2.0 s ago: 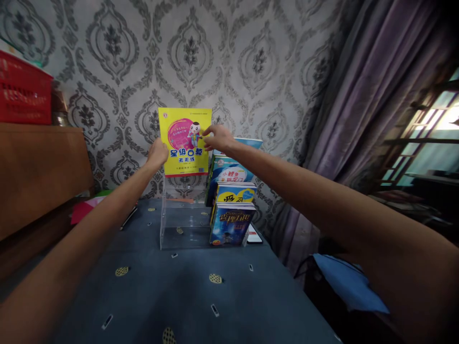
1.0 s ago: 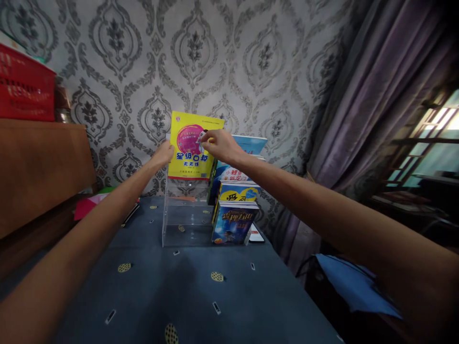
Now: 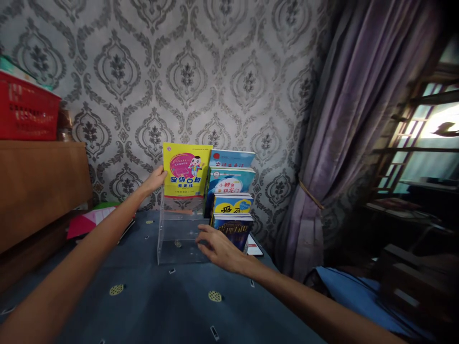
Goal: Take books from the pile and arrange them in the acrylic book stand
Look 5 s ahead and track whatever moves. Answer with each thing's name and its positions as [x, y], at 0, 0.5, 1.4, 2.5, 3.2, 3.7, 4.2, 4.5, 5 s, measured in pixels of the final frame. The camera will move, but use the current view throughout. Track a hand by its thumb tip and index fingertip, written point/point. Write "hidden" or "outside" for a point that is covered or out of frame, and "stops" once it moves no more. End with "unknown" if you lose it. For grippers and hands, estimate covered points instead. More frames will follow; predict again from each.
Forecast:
pink picture puzzle book: [87, 222] [87, 222] [87, 222] [97, 219] [99, 221] [98, 229] [102, 256] [105, 274] [116, 306]
left hand: [168, 172]/[171, 171] [168, 172]/[170, 169] [149, 195]/[149, 194] [115, 234]/[113, 223] [112, 227]/[113, 225] [108, 244]/[108, 244] [107, 275]/[108, 279] [107, 296]/[109, 297] outside/[123, 333]
right hand: [200, 246]/[194, 244] [200, 253]/[194, 251] [195, 294]/[188, 286] [194, 299]/[190, 302] [193, 299]/[189, 303] [194, 300]/[189, 303] stops

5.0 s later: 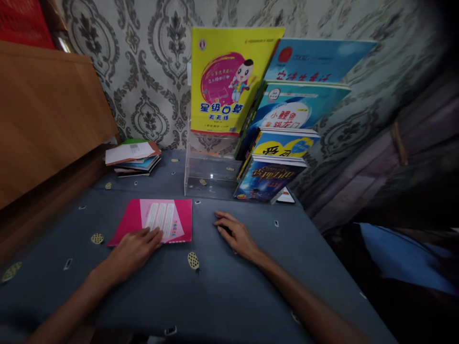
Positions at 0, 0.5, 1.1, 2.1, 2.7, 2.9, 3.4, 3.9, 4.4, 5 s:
pink picture puzzle book: [154, 221] [202, 244] [222, 234] [224, 234] [229, 235] [230, 235] [235, 237] [240, 236] [238, 238] [234, 237]
left hand: [156, 243]/[163, 235] [202, 276]/[210, 260] [229, 264]/[232, 251] [201, 218]/[201, 209] [201, 218]/[201, 209] [202, 218]/[202, 209] [230, 231]/[234, 219] [257, 264]/[269, 264] [255, 270]/[273, 274] [237, 282]/[255, 273]
right hand: [219, 227]/[212, 226] [222, 229]/[214, 230] [223, 232]/[214, 224] [212, 233]/[204, 219] [240, 229]/[238, 210] [252, 219]/[242, 207] [255, 214]/[244, 206] [253, 216]/[243, 208] [245, 223]/[239, 210] [240, 232]/[239, 211]

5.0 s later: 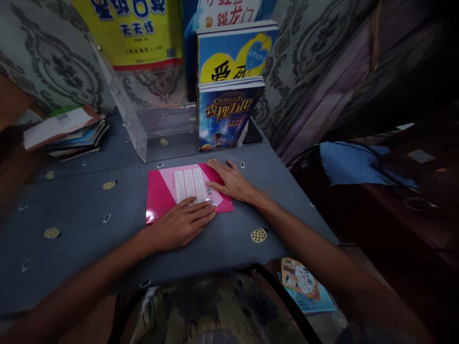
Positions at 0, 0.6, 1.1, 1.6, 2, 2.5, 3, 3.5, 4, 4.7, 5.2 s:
pink picture puzzle book: [189, 190] [190, 191] [185, 192] [184, 192] [189, 192] [193, 198] [204, 196] [193, 193] [201, 201] stops
left hand: [203, 227]/[219, 215] [151, 237]/[166, 222] [149, 236]/[159, 230] [150, 236]/[160, 223] [170, 227]/[169, 214] [180, 220]/[182, 208] [160, 205]/[159, 219] [156, 195]/[168, 205] [169, 183]/[171, 179] [172, 184]/[174, 177] [188, 180]/[191, 170]
right hand: [205, 183]/[203, 163] [206, 183]/[203, 165] [145, 234]/[137, 217] [159, 184]/[153, 173] [195, 175]/[190, 165] [209, 189]/[205, 175] [254, 202]/[237, 195] [215, 190]/[211, 183] [215, 185]/[215, 177] [202, 175]/[198, 163] [213, 156]/[205, 153]

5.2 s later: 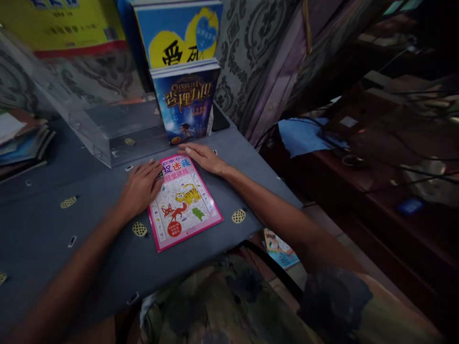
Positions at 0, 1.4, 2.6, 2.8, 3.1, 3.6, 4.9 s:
pink picture puzzle book: [181, 198] [176, 193] [168, 195] [167, 197] [166, 196] [166, 196] [170, 194]
left hand: [162, 178]/[165, 167] [210, 228]/[224, 220] [149, 272]/[163, 246] [151, 273]/[164, 257] [150, 272]/[161, 250] [148, 271]/[157, 248] [137, 175]/[146, 166]
right hand: [184, 148]/[175, 146] [178, 163]/[173, 156] [165, 195]/[154, 190] [137, 281]/[118, 257] [145, 284]/[131, 241] [187, 254]/[177, 218] [167, 247]/[156, 224]

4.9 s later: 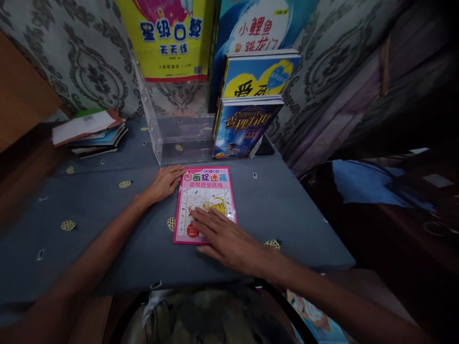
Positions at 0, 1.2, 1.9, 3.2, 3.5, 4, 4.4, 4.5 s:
pink picture puzzle book: [206, 203] [204, 203] [204, 202] [169, 204] [169, 206] [157, 207] stops
left hand: [180, 178]/[189, 172] [185, 210]/[187, 181] [180, 231]/[184, 196] [157, 217]/[154, 208] [173, 205]/[166, 193] [189, 216]/[178, 198] [188, 211]/[184, 207] [187, 210]/[184, 208]
right hand: [195, 251]/[188, 225] [186, 180]/[178, 172] [206, 178]/[203, 166] [184, 177]/[180, 170] [191, 174]/[184, 171] [202, 188]/[191, 184] [207, 182]/[196, 179] [207, 182]/[197, 178]

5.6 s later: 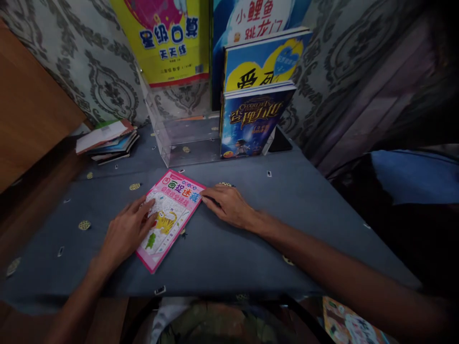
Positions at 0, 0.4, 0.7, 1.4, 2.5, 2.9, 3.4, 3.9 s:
pink picture puzzle book: [165, 215] [172, 210] [171, 210] [162, 215] [170, 211] [171, 213] [179, 212] [176, 208]
left hand: [154, 213]/[155, 201] [165, 223]/[159, 209] [173, 254]/[176, 231] [169, 254]/[176, 243] [194, 188]/[200, 178] [185, 186]/[194, 179] [167, 181]/[174, 177] [153, 181]/[158, 178]
right hand: [202, 198]/[198, 199] [199, 189]/[192, 187] [201, 192]/[192, 187] [191, 221]/[181, 219] [189, 269]/[185, 269] [191, 221]/[183, 208] [187, 185]/[190, 171] [187, 185]/[194, 172]

